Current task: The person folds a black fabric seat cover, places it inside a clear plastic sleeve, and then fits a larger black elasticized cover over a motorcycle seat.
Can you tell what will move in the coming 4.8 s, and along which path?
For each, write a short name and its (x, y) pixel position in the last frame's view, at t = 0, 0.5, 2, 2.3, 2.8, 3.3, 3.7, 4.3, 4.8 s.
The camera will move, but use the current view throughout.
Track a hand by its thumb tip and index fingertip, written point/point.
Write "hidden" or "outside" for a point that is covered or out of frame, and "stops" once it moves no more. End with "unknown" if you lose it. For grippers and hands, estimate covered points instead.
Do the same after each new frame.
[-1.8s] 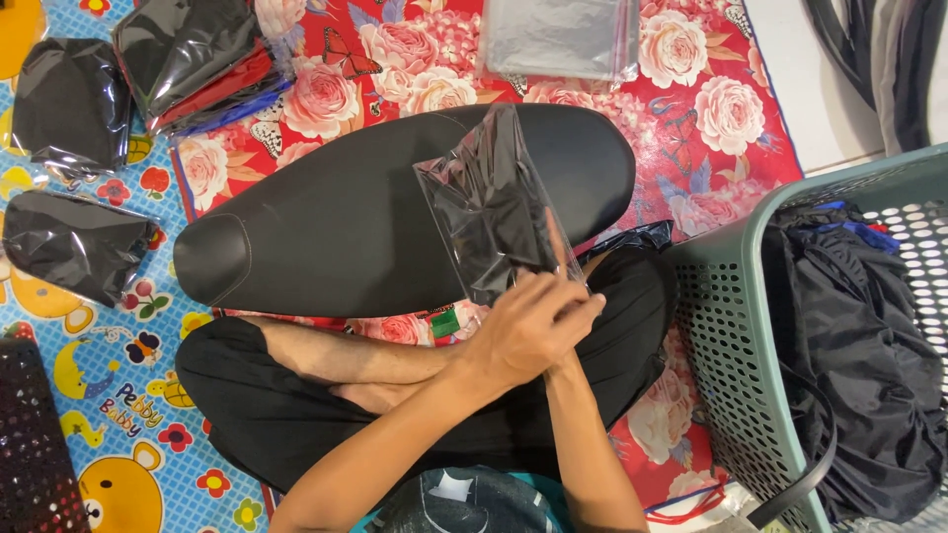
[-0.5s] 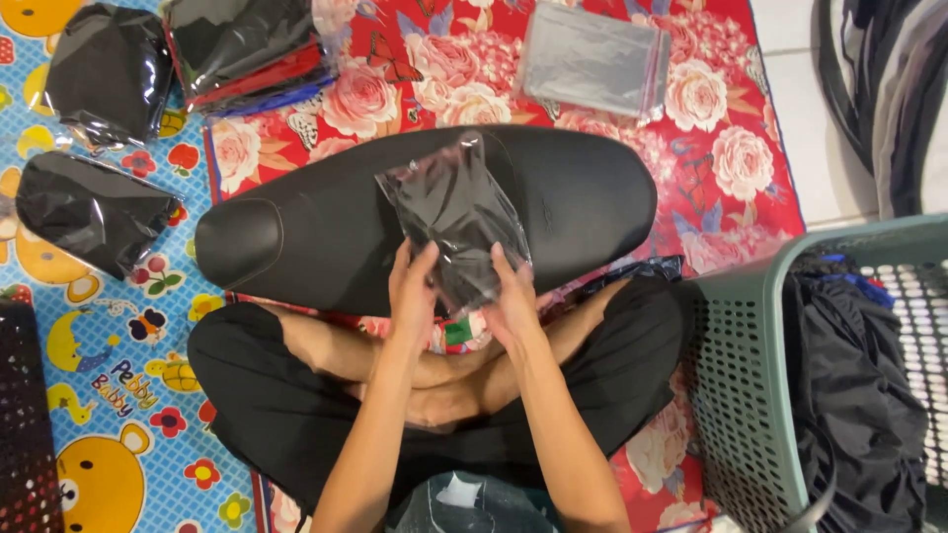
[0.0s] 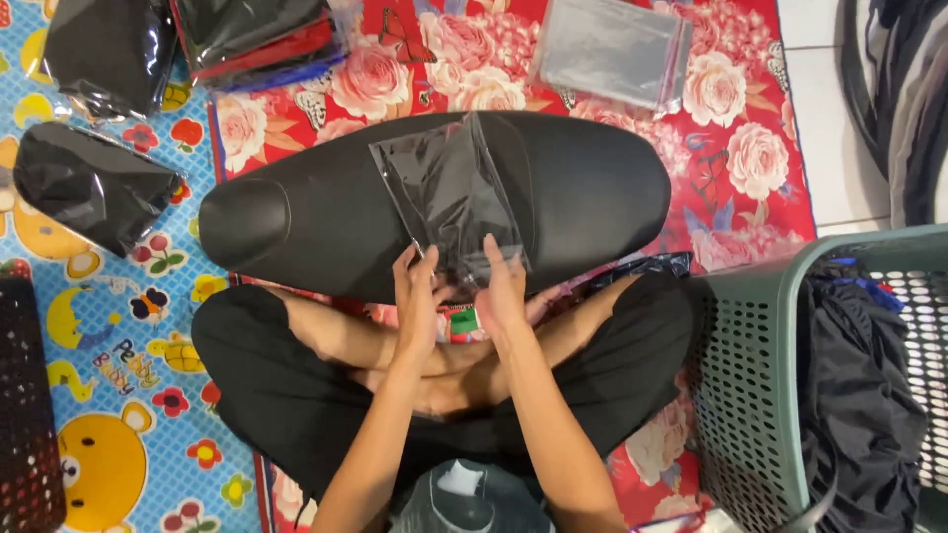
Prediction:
folded black cover in clear plastic sleeve: (450, 201) (453, 205) (458, 200) (455, 205) (461, 208) (464, 208) (454, 193) (468, 190) (491, 190)
left hand: (432, 249)/(411, 246) (450, 295)/(452, 288) (454, 281)/(448, 280) (397, 258)/(403, 238) (496, 187)/(476, 147) (502, 188)/(476, 152) (526, 272)/(524, 211) (545, 272)/(538, 266) (489, 267)/(495, 256)
right hand: (476, 213)/(512, 236) (477, 255)/(486, 253) (482, 237)/(512, 257) (512, 242)/(516, 253) (512, 239)/(501, 238) (476, 253)/(492, 240) (504, 225)/(511, 235) (520, 232)/(503, 240) (536, 235)/(516, 232)

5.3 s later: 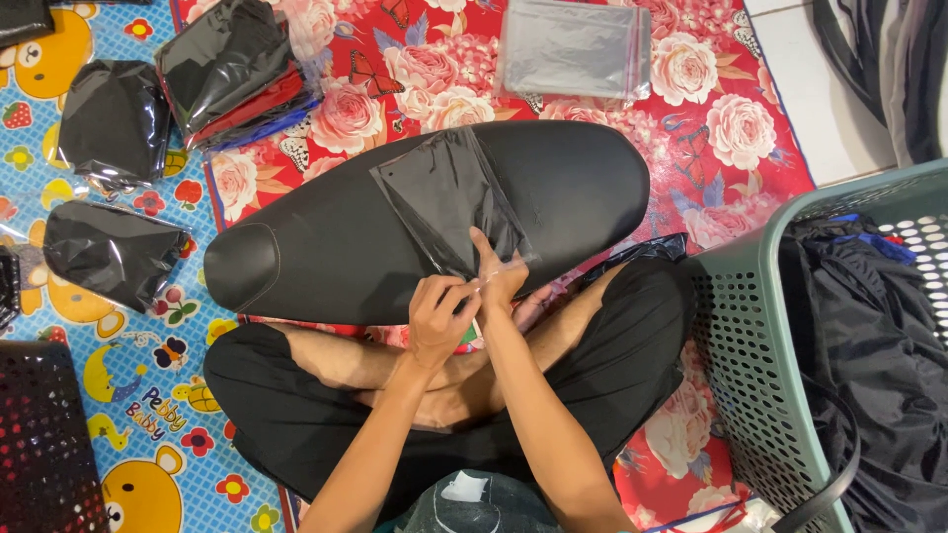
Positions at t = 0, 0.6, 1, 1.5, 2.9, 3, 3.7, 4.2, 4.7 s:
folded black cover in clear plastic sleeve: (449, 204) (440, 209) (435, 214) (430, 207) (434, 218) (436, 219) (433, 208) stops
left hand: (471, 284)/(473, 293) (447, 296)/(452, 298) (446, 313)/(434, 304) (445, 263)/(444, 275) (419, 292)/(410, 292) (414, 291)/(399, 292) (413, 282)/(399, 256) (407, 271)/(396, 261) (405, 268)/(395, 258)
right hand: (471, 231)/(500, 243) (488, 254)/(490, 247) (479, 245)/(482, 247) (470, 266)/(474, 265) (462, 317)/(486, 330) (431, 331)/(439, 325) (447, 271)/(440, 258) (417, 278)/(425, 256) (438, 266)/(433, 247)

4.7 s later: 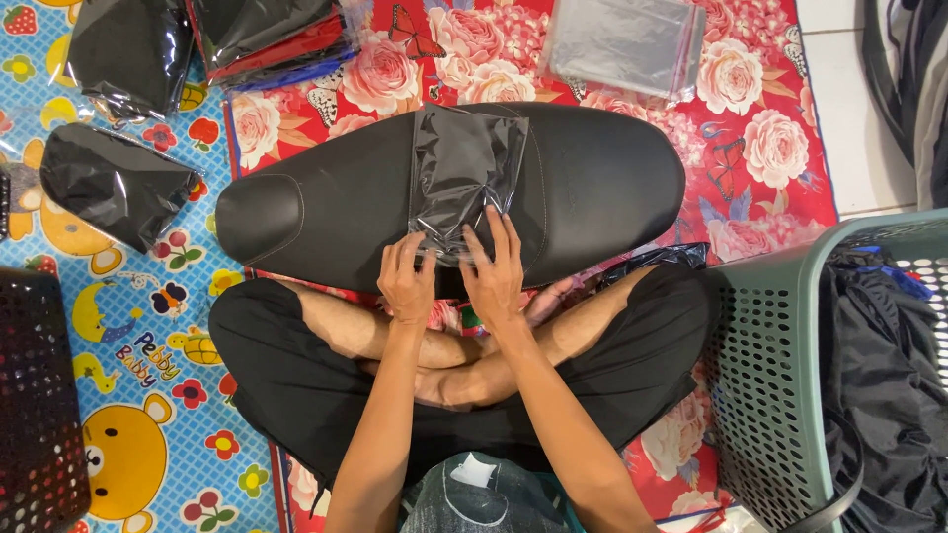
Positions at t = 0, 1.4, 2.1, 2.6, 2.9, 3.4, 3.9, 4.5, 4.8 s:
left hand: (430, 243)/(423, 232) (424, 240)/(422, 221) (454, 266)/(452, 258) (440, 214)/(423, 221) (414, 202)/(408, 208) (421, 206)/(422, 214) (407, 211)/(415, 218) (385, 209)/(396, 212) (379, 211)/(394, 214)
right hand: (466, 245)/(466, 225) (467, 242)/(463, 236) (470, 248)/(461, 240) (461, 251)/(456, 235) (446, 284)/(441, 280) (430, 195)/(423, 157) (429, 207)/(422, 167) stops

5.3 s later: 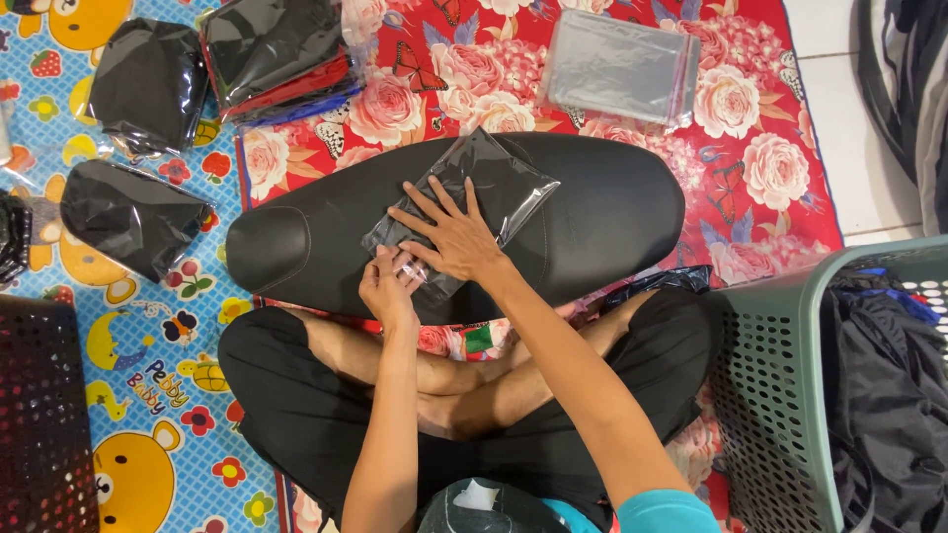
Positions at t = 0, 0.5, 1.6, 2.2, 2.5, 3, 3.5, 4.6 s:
folded black cover in clear plastic sleeve: (462, 210) (459, 209) (459, 215) (462, 214) (467, 212) (489, 230) (452, 256) (251, 68)
left hand: (378, 247)/(394, 252) (382, 249)/(396, 251) (385, 248)/(398, 250) (352, 248)/(360, 255) (392, 197)/(382, 195) (450, 243)/(427, 237) (437, 266)/(440, 251) (235, 249)/(308, 202)
right hand: (402, 244)/(388, 209) (402, 248)/(387, 211) (453, 191)/(460, 156) (455, 255)/(467, 269) (464, 251)/(474, 274) (481, 258)/(511, 257) (508, 290)/(510, 260) (311, 58)/(323, 42)

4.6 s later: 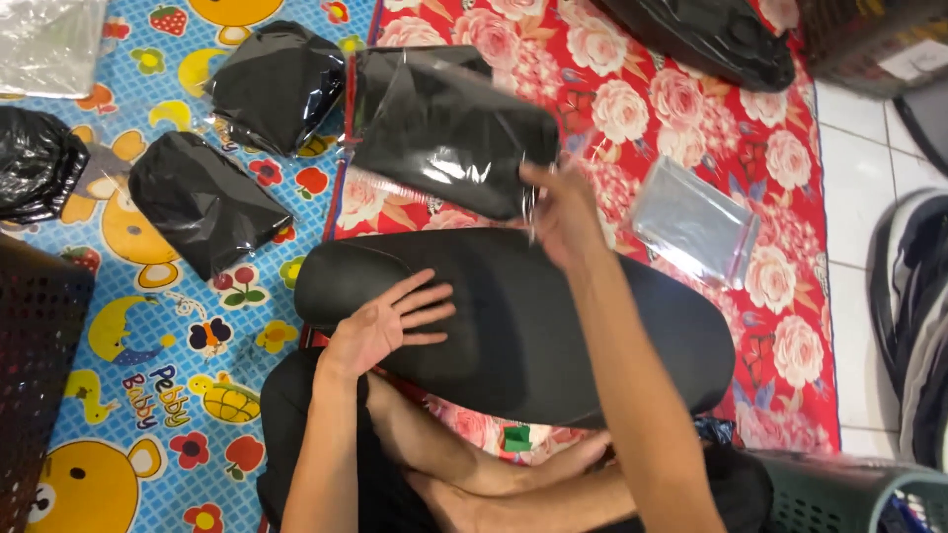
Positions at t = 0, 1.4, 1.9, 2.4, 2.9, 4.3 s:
folded black cover in clear plastic sleeve: (452, 144) (427, 81) stops
small green object: (515, 438) (515, 438) (515, 438) (515, 438) (515, 438) outside
left hand: (374, 310)/(434, 271) (357, 284)/(431, 265) (388, 281)/(424, 268) (556, 532)/(553, 527) outside/(515, 532) outside
right hand: (518, 160)/(528, 147) (603, 116)/(597, 142) (659, 364)/(674, 342) outside outside outside

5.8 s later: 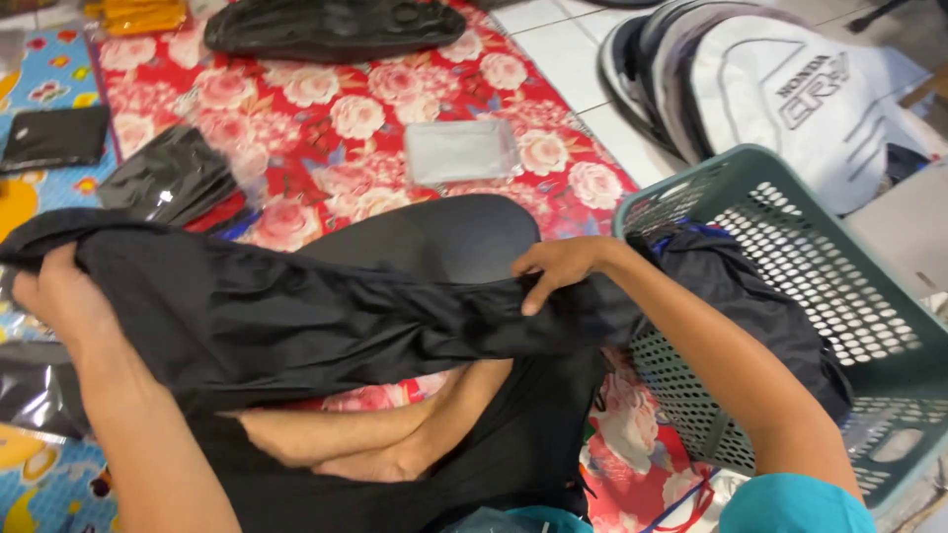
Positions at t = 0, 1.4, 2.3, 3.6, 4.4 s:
black elasticized seat cover: (326, 318) (329, 381) (355, 332) (356, 307) (359, 303)
left hand: (71, 241)/(43, 245) outside (124, 356)/(121, 360) (135, 364)/(134, 368) (161, 398)/(169, 391)
right hand: (524, 312)/(527, 300) (561, 226)/(558, 221) (540, 213)/(540, 210) (526, 191)/(537, 189) (557, 235)/(550, 232)

